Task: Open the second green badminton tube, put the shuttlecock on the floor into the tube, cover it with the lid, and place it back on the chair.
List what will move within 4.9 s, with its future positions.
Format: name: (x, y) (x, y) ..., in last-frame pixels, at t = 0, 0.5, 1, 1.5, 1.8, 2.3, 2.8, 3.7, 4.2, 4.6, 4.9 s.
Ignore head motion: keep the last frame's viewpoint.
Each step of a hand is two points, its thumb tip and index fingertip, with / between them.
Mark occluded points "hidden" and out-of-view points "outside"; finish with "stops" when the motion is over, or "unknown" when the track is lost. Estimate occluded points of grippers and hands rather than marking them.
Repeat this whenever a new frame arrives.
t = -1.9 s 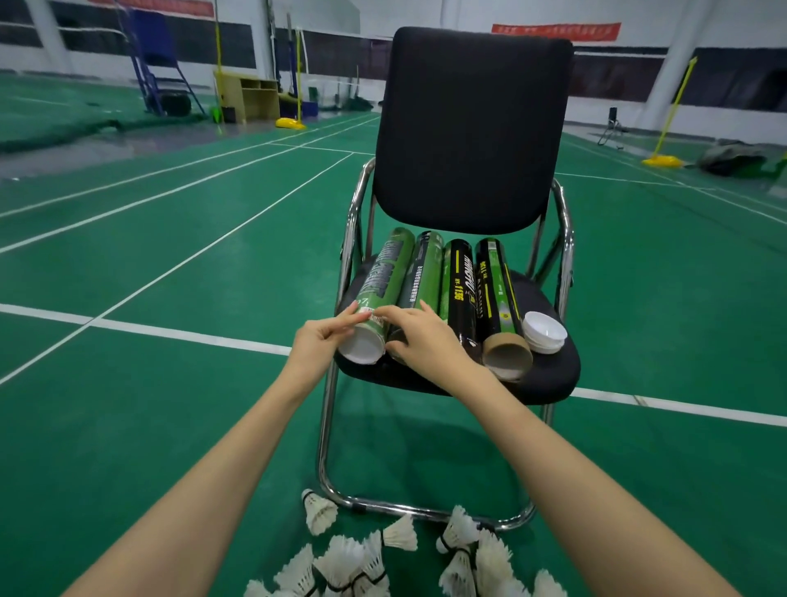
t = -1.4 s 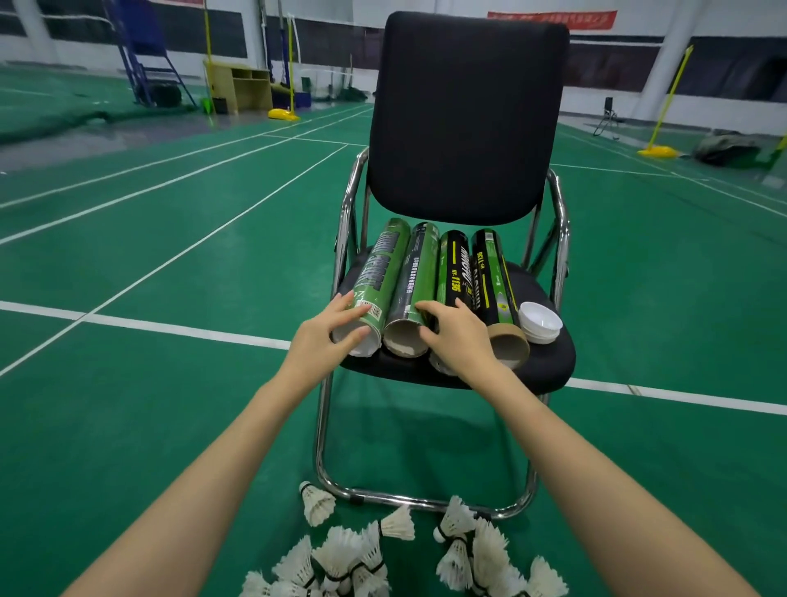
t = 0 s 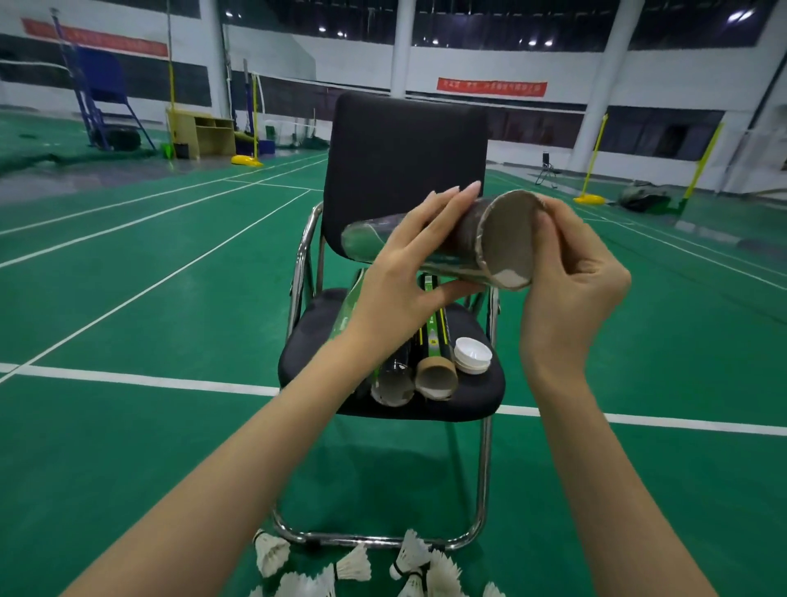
green and dark gray shuttlecock tube: (437, 243) (356, 304) (274, 507) (291, 571) (294, 583) outside outside outside outside outside outside
white feather shuttlecock: (443, 582) (443, 582) (443, 582) (443, 582) (443, 582) (443, 582) (443, 582) (443, 582) (437, 587) (430, 592) (415, 589)
left hand: (479, 284)/(463, 189) (423, 336)/(429, 244) (358, 549)/(374, 432) outside/(354, 515) outside/(349, 530) outside/(352, 549) outside/(350, 554) outside/(362, 573) outside/(362, 571) outside/(362, 577) outside/(360, 577)
right hand: (539, 215)/(540, 190) (464, 294)/(469, 271) (383, 489)/(381, 446) (419, 560)/(416, 541) (417, 592)/(416, 572) outside/(413, 593) (422, 569)/(413, 558) outside (444, 590)/(444, 573) outside/(437, 595) outside/(427, 594)

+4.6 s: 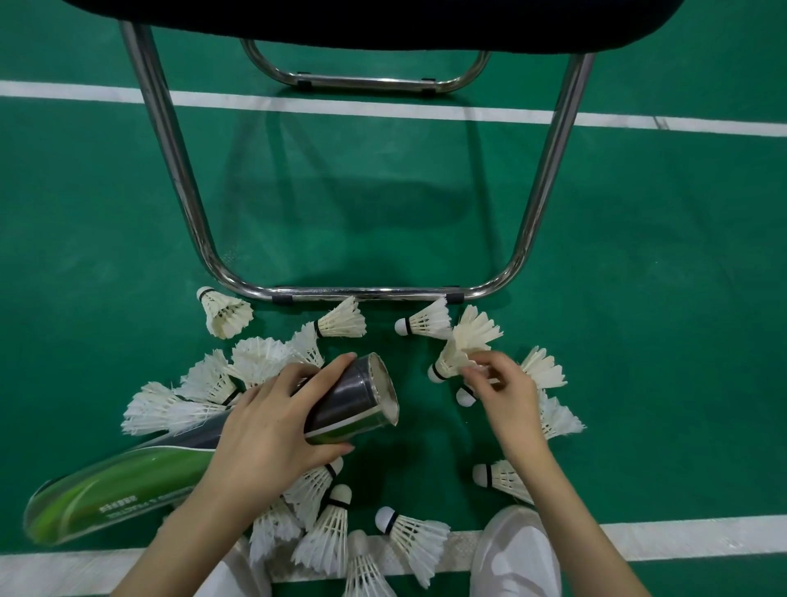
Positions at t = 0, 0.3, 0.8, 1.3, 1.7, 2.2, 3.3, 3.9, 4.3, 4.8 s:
white feather shuttlecock: (451, 359) (432, 366) (401, 375) hidden hidden hidden hidden hidden hidden hidden
white feather shuttlecock: (475, 330) (475, 330) (475, 330) (475, 330) (475, 330) (475, 330) (475, 330) (469, 351) (452, 355) (387, 380)
right hand: (461, 368)/(461, 363) (446, 379)/(451, 369) (422, 386)/(415, 382) (364, 430)/(357, 425) (497, 366)/(499, 340) (479, 386)/(478, 382) (406, 393)/(389, 396) (484, 353)/(491, 335) (474, 372)/(474, 364) (392, 411)/(385, 402)

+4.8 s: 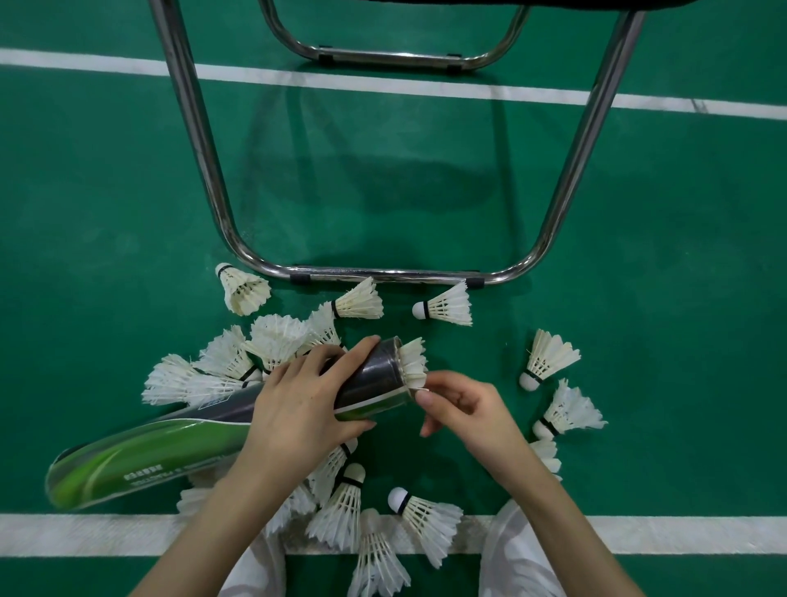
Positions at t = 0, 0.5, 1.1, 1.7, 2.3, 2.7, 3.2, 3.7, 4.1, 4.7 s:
white feather shuttlecock: (548, 358) (548, 358) (552, 359) (510, 357) (408, 363) hidden hidden hidden hidden hidden
white feather shuttlecock: (444, 305) (444, 305) (444, 305) (444, 305) (444, 305) (444, 305) (444, 305) (445, 303) (398, 339) hidden
left hand: (369, 433)/(368, 337) (371, 444)/(376, 355) (369, 444)/(370, 351) (375, 438)/(361, 361) (373, 431)/(357, 356) (386, 422)/(368, 351) (363, 408)/(340, 337) (367, 400)/(344, 332) (369, 398)/(345, 329) (375, 410)/(356, 341)
right hand: (414, 395)/(407, 386) (373, 444)/(377, 424) (543, 362)/(559, 329) (523, 356)/(528, 355) (411, 384)/(393, 379) (369, 418)/(365, 404) (464, 321)/(479, 303) (461, 312)/(458, 310) (399, 361)/(395, 356) (357, 405)/(349, 383)

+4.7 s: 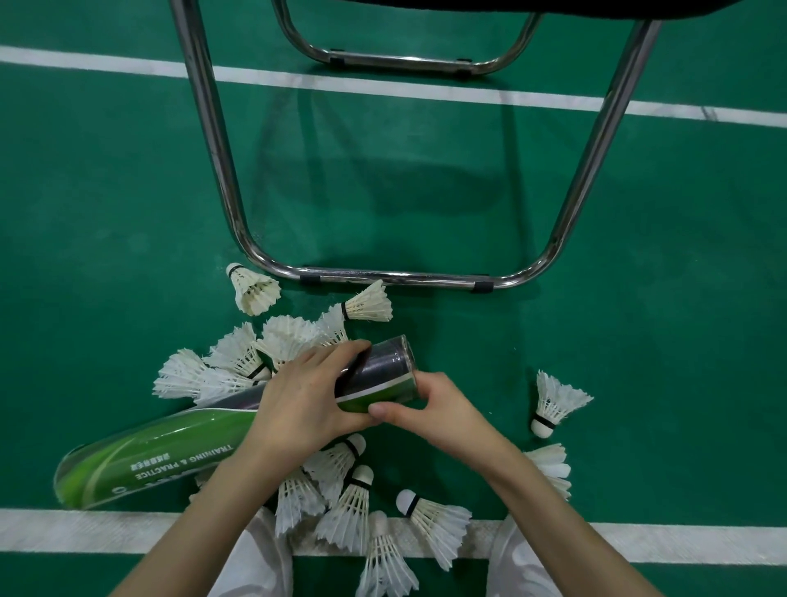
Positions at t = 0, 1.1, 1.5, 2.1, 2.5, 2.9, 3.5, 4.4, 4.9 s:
green and dark gray shuttlecock tube: (236, 425) (112, 460) (128, 466) (225, 432) (229, 427) (228, 422) (196, 432) (191, 434) (225, 430)
white feather shuttlecock: hidden (332, 379) (357, 373) (396, 346) hidden hidden hidden hidden hidden
white feather shuttlecock: (368, 304) (368, 304) (368, 304) (368, 304) (368, 304) (368, 304) (368, 304) (397, 314) (399, 336)
left hand: (386, 411)/(368, 342) (259, 408)/(235, 339) (283, 420)/(262, 348) (374, 413)/(356, 336) (378, 413)/(362, 336) (379, 419)/(368, 341) (337, 403)/(319, 327) (337, 398)/(309, 324) (377, 400)/(352, 321)
right hand: (369, 406)/(361, 384) (346, 363)/(349, 356) (363, 360)/(358, 356) (396, 357)/(398, 339) (371, 383)/(360, 369) (371, 399)/(355, 379) (411, 332)/(401, 326) (426, 329)/(416, 319) (416, 389)/(403, 361)

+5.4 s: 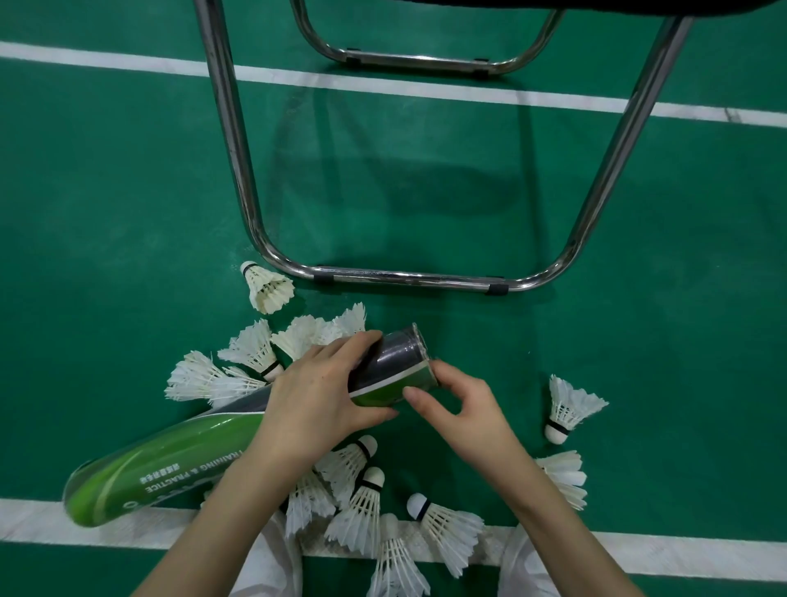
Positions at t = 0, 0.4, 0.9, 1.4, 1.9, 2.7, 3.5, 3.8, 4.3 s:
green and dark gray shuttlecock tube: (251, 426) (261, 424) (246, 431) (216, 381) hidden hidden hidden hidden hidden
left hand: (402, 411)/(382, 331) (411, 422)/(393, 340) (403, 423)/(373, 301) (455, 348)/(391, 139) unknown
right hand: (402, 388)/(395, 375) (405, 397)/(388, 396) (421, 382)/(412, 368) (565, 199)/(536, 182) unknown

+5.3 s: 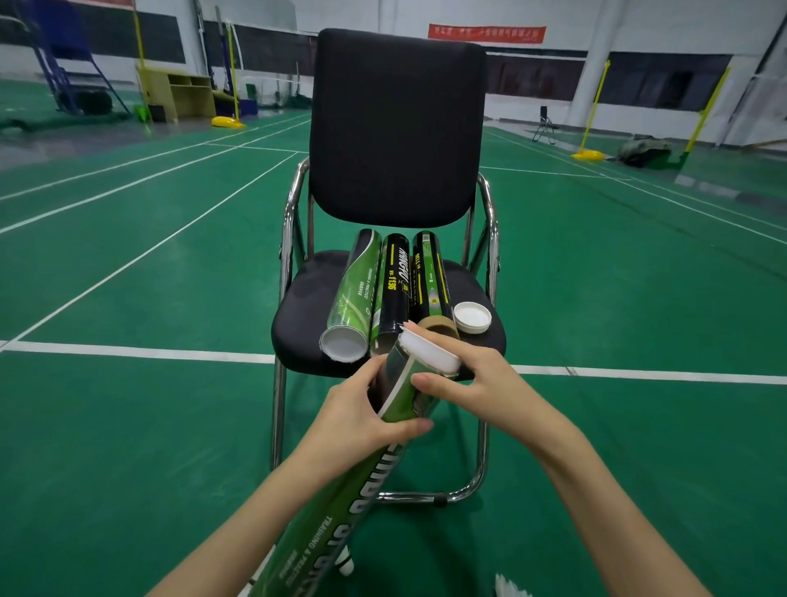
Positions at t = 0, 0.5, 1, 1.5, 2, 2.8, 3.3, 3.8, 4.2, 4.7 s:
green and dark gray shuttlecock tube: (348, 474) (347, 484) (344, 486) (358, 486) (354, 501) (402, 479) (389, 483) (330, 409) (311, 302) (338, 236)
white plastic tube lid: (429, 351) (427, 358) (421, 361) (427, 353) (416, 368) (445, 365) (426, 350) (409, 288) (387, 206) (356, 206)
left hand: (434, 426)/(414, 366) (432, 430)/(415, 373) (428, 431)/(412, 379) (435, 426)/(421, 379) (432, 438)/(418, 397) (460, 428)/(430, 333) (437, 415)/(415, 329) (416, 384)/(388, 287) (387, 307)/(362, 177) (358, 275)/(337, 174)
right hand: (410, 378)/(401, 322) (408, 381)/(398, 330) (404, 381)/(393, 329) (411, 377)/(401, 324) (415, 377)/(398, 344) (423, 387)/(432, 335) (404, 372)/(420, 317) (377, 336)/(388, 263) (339, 274)/(377, 156) (342, 210)/(353, 150)

